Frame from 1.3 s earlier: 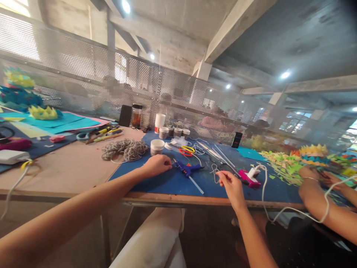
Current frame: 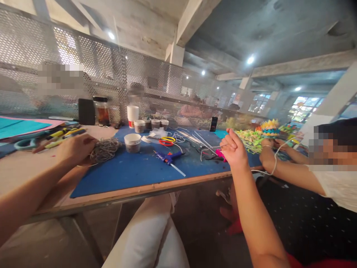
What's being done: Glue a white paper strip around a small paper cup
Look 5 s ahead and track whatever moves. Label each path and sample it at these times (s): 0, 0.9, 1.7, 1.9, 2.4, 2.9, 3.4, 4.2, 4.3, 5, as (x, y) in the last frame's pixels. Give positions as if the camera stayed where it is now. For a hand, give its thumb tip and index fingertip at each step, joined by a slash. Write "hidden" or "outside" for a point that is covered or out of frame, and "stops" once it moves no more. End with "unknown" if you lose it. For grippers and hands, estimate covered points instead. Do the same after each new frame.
short piece of grey twine: hidden (189, 213) (177, 195) (178, 190) (176, 195) (171, 198) (167, 203) stops
thin metal wire: hidden hidden (138, 175) (165, 170) (169, 180) (164, 181) (162, 183) (163, 185) (163, 184) hidden
left hand: (97, 140)/(93, 141) (139, 162)/(140, 166) (152, 163)/(152, 164) (163, 176)/(161, 175) (170, 184)/(168, 185) (167, 182)/(169, 175) (164, 185)/(162, 185) (165, 182)/(161, 189) stops
right hand: (232, 128)/(227, 133) (195, 180)/(193, 184) (177, 179)/(175, 182) (177, 169)/(173, 170) (176, 172)/(172, 172) (172, 176)/(168, 178) (168, 179)/(164, 179) (167, 182)/(163, 182) (167, 182)/(163, 182) (168, 185)/(163, 184)

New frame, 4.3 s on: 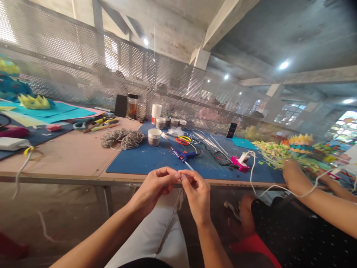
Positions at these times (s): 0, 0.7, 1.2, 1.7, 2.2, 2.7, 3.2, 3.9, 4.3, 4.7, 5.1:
left hand: (181, 175)/(176, 180) (182, 176)/(176, 180) (178, 174)/(175, 178) (179, 178)/(175, 181) (179, 181)/(176, 184) (178, 177)/(174, 181) (179, 181)/(175, 184) (179, 183)/(175, 186) (176, 178)/(173, 182) stops
right hand: (183, 175)/(179, 174) (183, 178)/(179, 176) (182, 179)/(179, 179) (182, 178)/(180, 181) (182, 178)/(180, 181) (180, 183)/(177, 183) (181, 178)/(179, 182) (180, 178)/(178, 182) (179, 178)/(177, 180) (179, 183)/(176, 183) (180, 185)/(175, 183)

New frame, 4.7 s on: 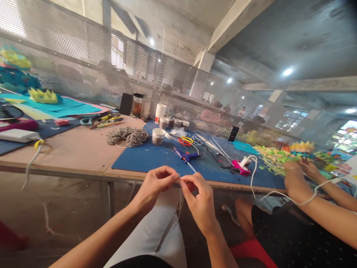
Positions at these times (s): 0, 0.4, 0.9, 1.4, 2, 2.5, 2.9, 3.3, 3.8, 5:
left hand: (180, 175)/(176, 179) (180, 176)/(177, 177) (180, 183)/(178, 186) (182, 182)/(177, 184) (181, 177)/(177, 178) (181, 186)/(177, 187) (177, 181)/(175, 183) (177, 177)/(176, 179) (181, 184)/(175, 184) (181, 181)/(176, 183)

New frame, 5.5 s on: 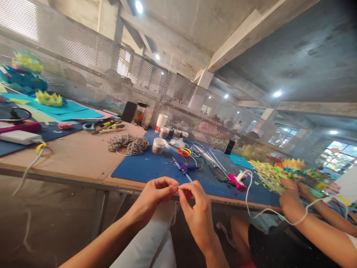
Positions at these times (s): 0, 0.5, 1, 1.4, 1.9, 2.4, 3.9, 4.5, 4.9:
thin metal wire: hidden hidden hidden hidden (181, 188) (176, 202) stops
left hand: (179, 187)/(176, 189) (181, 191)/(176, 193) (178, 192)/(174, 194) (179, 187)/(174, 188) (182, 188)/(180, 193) (178, 201)/(181, 205) (176, 202)/(176, 208) (179, 206)/(179, 212) (177, 203)/(176, 207)
right hand: (182, 192)/(179, 193) (181, 193)/(179, 195) (180, 187)/(178, 191) (180, 190)/(177, 187) (187, 185)/(184, 187) (186, 186)/(182, 190) (181, 193)/(175, 194) stops

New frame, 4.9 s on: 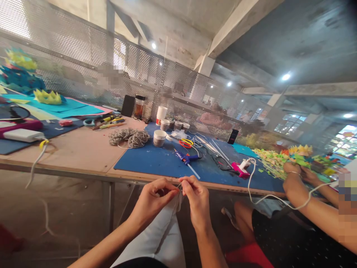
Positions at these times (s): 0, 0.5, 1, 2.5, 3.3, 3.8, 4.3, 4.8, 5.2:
short piece of grey twine: (179, 200) (178, 202) (178, 202) (176, 201) (174, 203) (174, 204) (173, 204) (173, 205) (170, 202)
thin metal wire: (177, 188) (171, 198) (168, 201) (169, 199) (166, 202) hidden hidden hidden hidden
left hand: (178, 191)/(177, 195) (179, 190)/(177, 192) (177, 188)/(176, 194) (176, 186)/(172, 189) (174, 190)/(171, 192) (173, 193)/(170, 195) (173, 193)/(170, 195) (172, 192)/(170, 195) (170, 187)/(168, 189)
right hand: (184, 181)/(179, 181) (181, 184)/(175, 183) (182, 184)/(178, 187) (180, 186)/(176, 183) (177, 187)/(175, 191) (179, 187)/(177, 191) (178, 188)/(175, 191) (175, 189)/(174, 192) (174, 192)/(170, 193)

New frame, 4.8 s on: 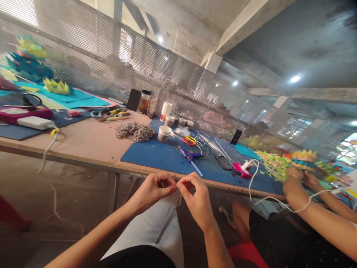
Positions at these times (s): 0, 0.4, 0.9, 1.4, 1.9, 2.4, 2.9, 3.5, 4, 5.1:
short piece of grey twine: (177, 199) (175, 196) (176, 197) (175, 200) (173, 200) (173, 196) (174, 197) (171, 195) (172, 193) (166, 190)
left hand: (177, 187)/(175, 189) (175, 182)/(172, 183) (176, 185)/(173, 187) (174, 190)/(172, 192) (172, 187)/(172, 189) (173, 181)/(171, 183) (174, 187)/(171, 188) (173, 179)/(170, 182) (174, 178)/(172, 179) (174, 174)/(170, 175)
right hand: (180, 184)/(179, 187) (179, 187)/(175, 187) (179, 183)/(178, 186) (179, 183)/(178, 187) (176, 189)/(174, 191) (176, 187)/(174, 189) (178, 182)/(177, 186) (175, 188)/(171, 189) (175, 188)/(170, 187) (163, 185)/(163, 186)

